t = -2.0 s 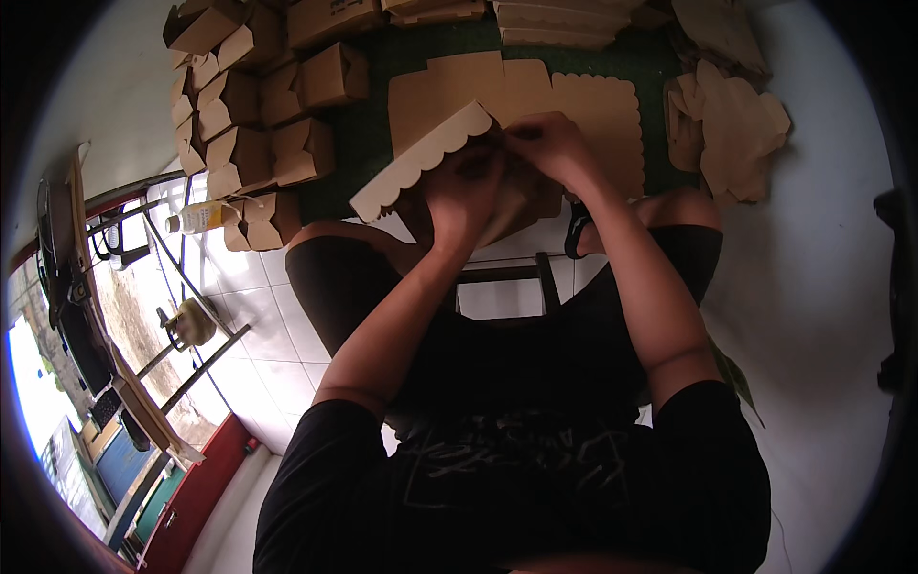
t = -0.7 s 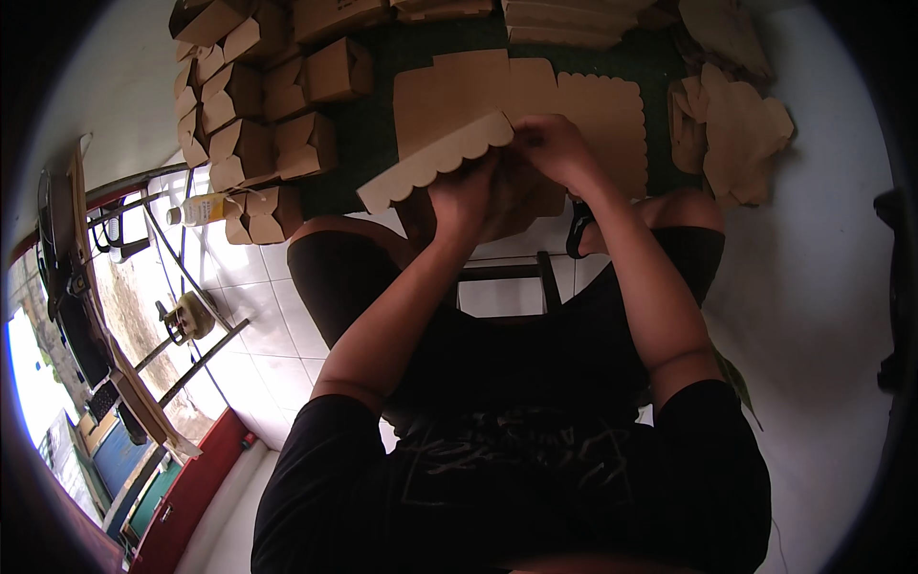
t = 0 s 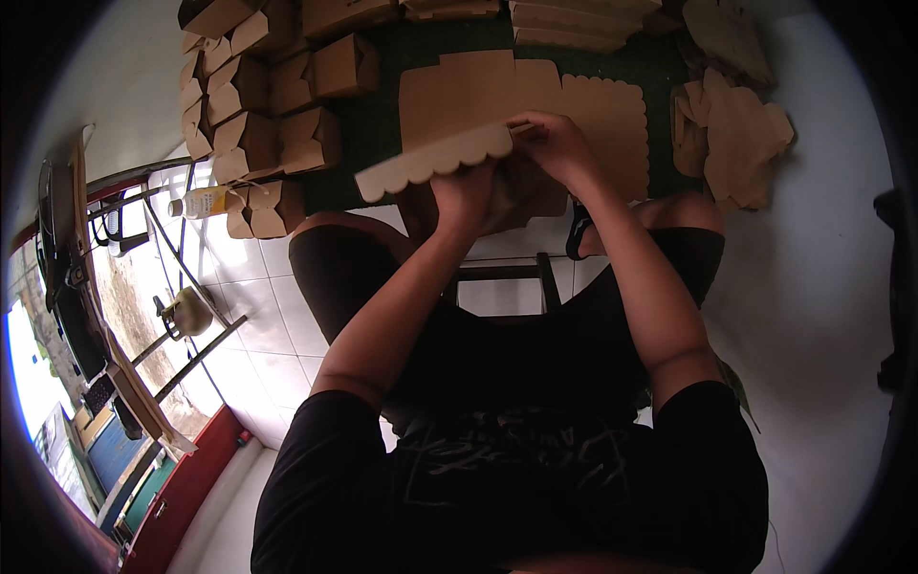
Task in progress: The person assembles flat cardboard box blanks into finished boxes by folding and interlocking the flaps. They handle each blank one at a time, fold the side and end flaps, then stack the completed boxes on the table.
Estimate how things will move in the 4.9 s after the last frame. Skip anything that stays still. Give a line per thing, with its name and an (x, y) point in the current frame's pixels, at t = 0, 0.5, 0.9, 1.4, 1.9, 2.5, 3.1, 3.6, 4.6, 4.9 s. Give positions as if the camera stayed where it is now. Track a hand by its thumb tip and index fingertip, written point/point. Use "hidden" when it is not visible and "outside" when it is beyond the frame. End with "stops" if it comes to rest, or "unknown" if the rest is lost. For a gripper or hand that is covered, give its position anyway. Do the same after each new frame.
brown cardboard box with scalloped lid: (448, 175) (447, 169) (456, 176) (445, 138) (448, 128) (454, 118) (458, 107) (447, 103) (463, 80) (488, 69)
left hand: (491, 149)/(475, 136) (493, 148)/(482, 142) (502, 153)/(489, 140) (513, 138)/(498, 121) (510, 140)/(497, 142) (508, 153)/(502, 140) (496, 149)/(497, 138) (492, 146)/(482, 138) (492, 142)/(494, 128) (481, 157)/(480, 132)
right hand: (506, 140)/(501, 128) (506, 142)/(502, 133) (514, 136)/(506, 123) (517, 131)/(516, 112) (522, 129)/(515, 114) (531, 138)/(522, 124) (512, 177)/(508, 166) (511, 157)/(503, 136) (525, 144)/(503, 116) (543, 131)/(529, 104)

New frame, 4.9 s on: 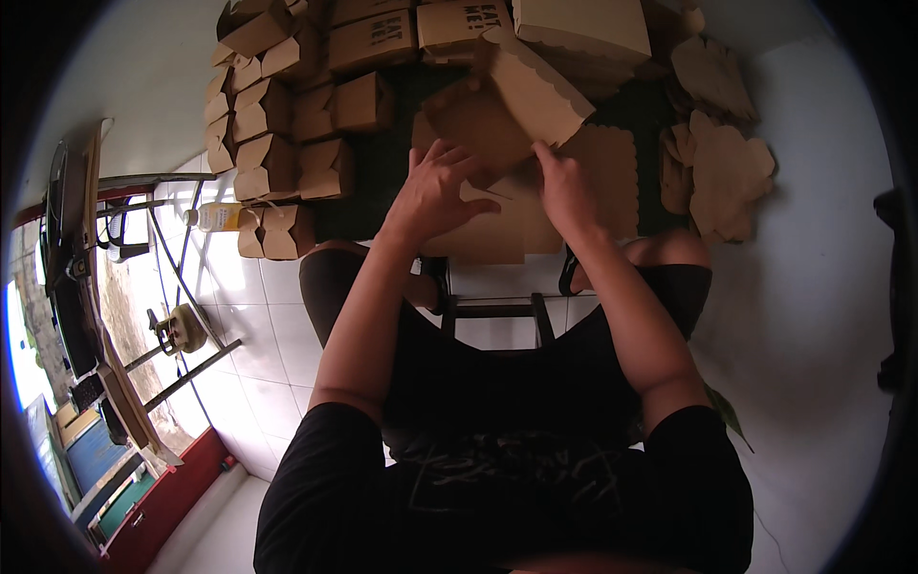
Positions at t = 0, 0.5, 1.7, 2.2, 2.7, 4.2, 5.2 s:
left hand: (486, 196)/(485, 173) (488, 187)/(484, 177) (489, 182)/(487, 167) (471, 169)/(463, 158) (465, 168)/(450, 155) (488, 162)/(485, 154) (490, 166)/(484, 161)
right hand: (542, 174)/(530, 148) (517, 182)/(498, 162) (529, 165)/(520, 150) (534, 159)/(523, 141) (533, 159)/(526, 142) (524, 177)/(513, 131) (519, 181)/(515, 169)

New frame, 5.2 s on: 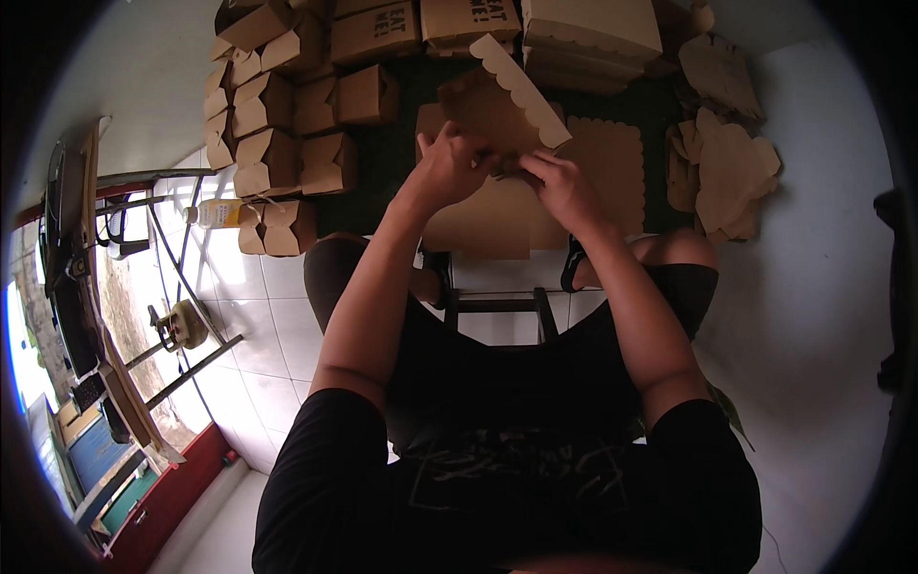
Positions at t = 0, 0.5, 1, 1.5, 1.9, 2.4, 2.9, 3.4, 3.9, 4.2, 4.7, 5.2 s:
left hand: (495, 160)/(489, 156) (492, 159)/(487, 153) (492, 160)/(486, 154) (490, 159)/(485, 155) (485, 160)/(485, 156) (485, 162)/(485, 157) (493, 161)/(488, 159) (495, 162)/(490, 161) (494, 171)/(494, 163) stops

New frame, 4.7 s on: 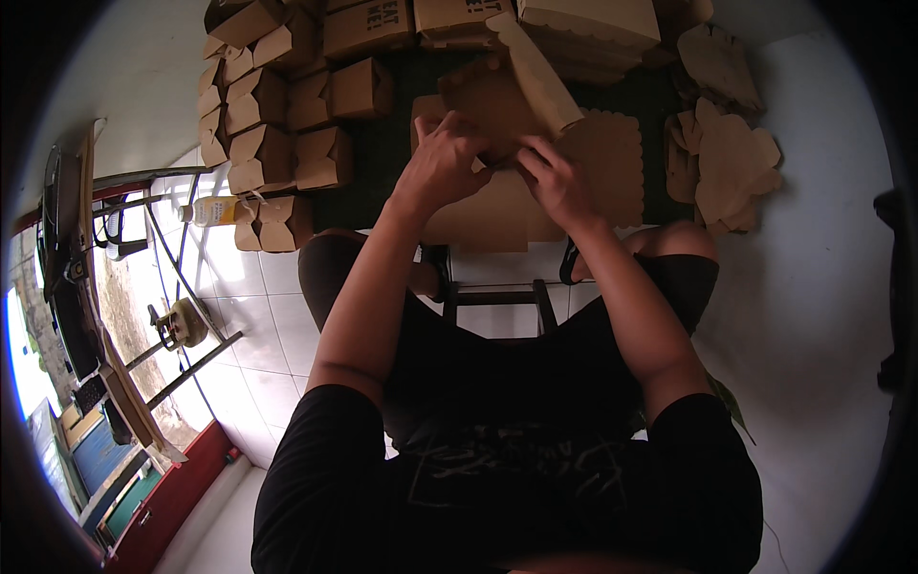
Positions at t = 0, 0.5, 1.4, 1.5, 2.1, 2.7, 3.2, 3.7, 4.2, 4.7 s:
right hand: (521, 167)/(517, 156) (519, 166)/(519, 159) (521, 167)/(516, 153) (521, 168)/(515, 155) (527, 170)/(509, 153) (522, 169)/(508, 155) (521, 176)/(498, 164) (523, 173)/(507, 160) stops

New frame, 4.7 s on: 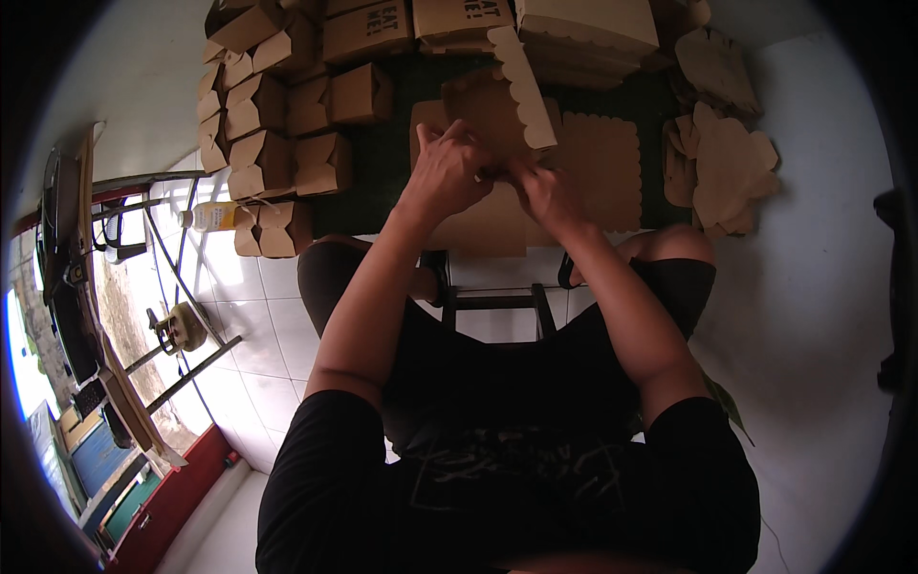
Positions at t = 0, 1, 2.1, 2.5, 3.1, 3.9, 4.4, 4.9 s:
brown cardboard box with scalloped lid: (496, 108) (494, 111) (466, 143) (468, 146) (508, 142) (508, 142) (508, 146) (503, 152)
left hand: (484, 181)/(488, 174) (481, 187)/(485, 176) (432, 119)/(429, 105) (425, 126)/(420, 110) (454, 146)/(441, 110) (439, 88)/(455, 101) (459, 134)/(449, 116) (473, 145)/(449, 137)
right hand: (516, 179)/(508, 169) (514, 183)/(504, 170) (512, 198)/(499, 185) (515, 200)/(503, 191) (595, 127)/(580, 132) (595, 104)/(571, 114) (567, 135)/(561, 133) (553, 141)/(562, 139)

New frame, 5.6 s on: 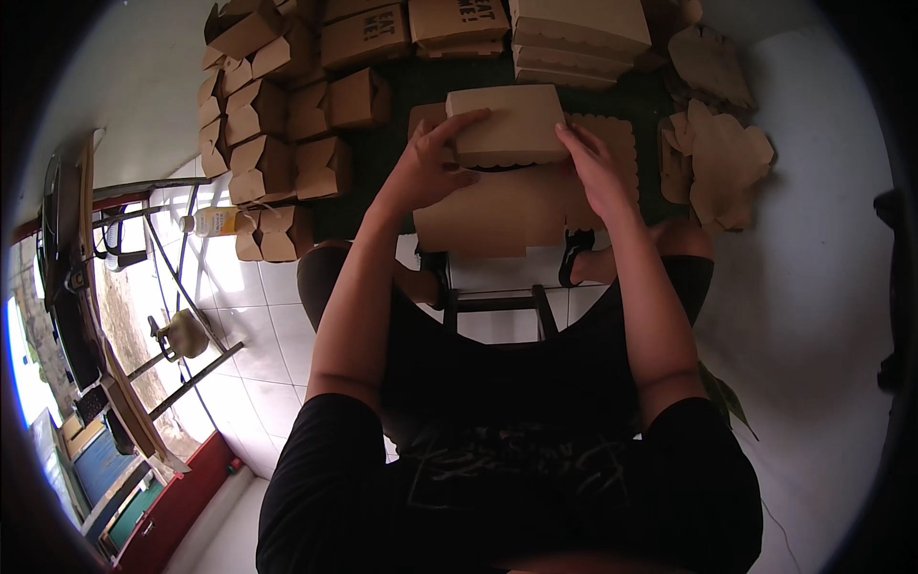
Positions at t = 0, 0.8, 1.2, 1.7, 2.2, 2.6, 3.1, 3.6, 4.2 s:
left hand: (475, 179)/(484, 113) (466, 161)/(481, 106) (470, 159)/(470, 99) (471, 159)/(466, 97) (456, 148)/(446, 102) (458, 151)/(443, 120) (453, 128)/(446, 126) (461, 133)/(444, 124) (486, 137)/(473, 93)
right hand: (559, 124)/(555, 127) (560, 126)/(556, 131) (563, 125)/(558, 126) (565, 125)/(557, 127) (560, 128)/(556, 133) (558, 129)/(559, 134) (557, 130)/(558, 135) (554, 126)/(558, 123) (542, 130)/(561, 94)

